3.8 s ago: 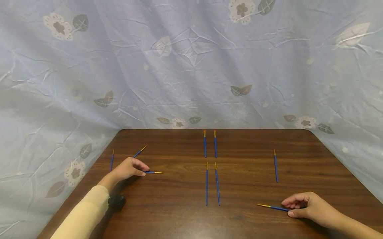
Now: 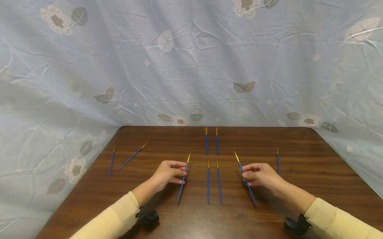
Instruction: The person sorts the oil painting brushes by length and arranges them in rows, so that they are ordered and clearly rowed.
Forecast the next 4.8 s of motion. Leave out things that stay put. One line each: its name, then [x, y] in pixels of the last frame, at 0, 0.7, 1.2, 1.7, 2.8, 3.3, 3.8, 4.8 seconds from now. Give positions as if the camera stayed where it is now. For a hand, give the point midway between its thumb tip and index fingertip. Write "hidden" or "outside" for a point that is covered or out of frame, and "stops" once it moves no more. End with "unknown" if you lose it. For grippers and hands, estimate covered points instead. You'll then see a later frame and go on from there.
thin blue paintbrush: [184, 177] [192, 178] [196, 179] stops
thin blue paintbrush: [245, 177] [236, 180] [233, 182] [230, 182] stops
left hand: [186, 168] [193, 171] [196, 172] stops
right hand: [240, 172] [233, 175] [230, 177] [228, 178] stops

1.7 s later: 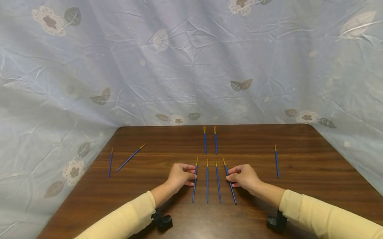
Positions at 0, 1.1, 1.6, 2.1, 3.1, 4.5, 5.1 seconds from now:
left hand: [196, 172] [196, 174] [196, 174] [197, 173] [197, 173] [181, 165] [159, 155]
right hand: [227, 176] [226, 177] [226, 177] [225, 177] [226, 176] [232, 169] [247, 159]

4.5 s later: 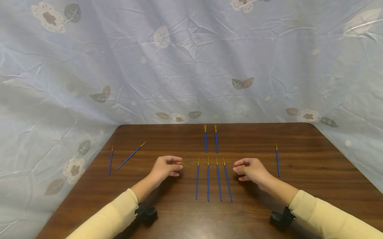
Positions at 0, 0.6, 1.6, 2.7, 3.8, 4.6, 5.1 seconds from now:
left hand: [182, 163] [160, 153] [134, 148] [134, 152] stops
right hand: [233, 167] [248, 158] [280, 153] [277, 158] stops

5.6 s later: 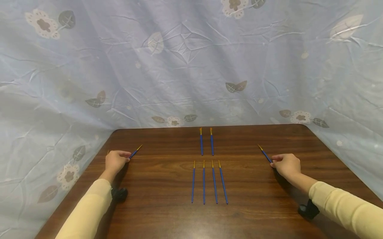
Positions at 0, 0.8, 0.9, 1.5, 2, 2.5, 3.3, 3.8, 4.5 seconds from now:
thin blue paintbrush: [130, 158] [136, 157] [138, 157] [152, 162] [166, 170] [176, 178] [179, 181] stops
thin blue paintbrush: [271, 161] [263, 162] [262, 161] [255, 164] [247, 168] [240, 176] [237, 180] stops
left hand: [130, 156] [137, 154] [139, 154] [154, 158] [167, 166] [176, 172] [180, 176] stops
right hand: [270, 162] [263, 162] [262, 162] [254, 165] [246, 169] [239, 176] [236, 181] stops

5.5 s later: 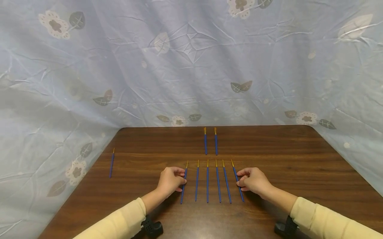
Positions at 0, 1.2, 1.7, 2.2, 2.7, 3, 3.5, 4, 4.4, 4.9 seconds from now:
left hand: [185, 176] [186, 175] [185, 174] [160, 160] [129, 150] [115, 150] [112, 156] stops

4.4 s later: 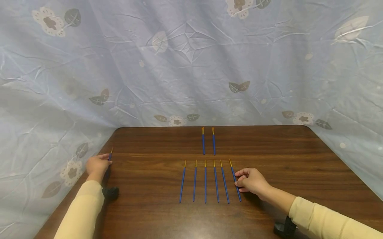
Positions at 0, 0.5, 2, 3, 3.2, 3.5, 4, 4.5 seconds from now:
thin blue paintbrush: [109, 162] [108, 162] [138, 157] [169, 179] [170, 179] stops
left hand: [110, 159] [109, 159] [141, 153] [170, 173] [171, 173] stops

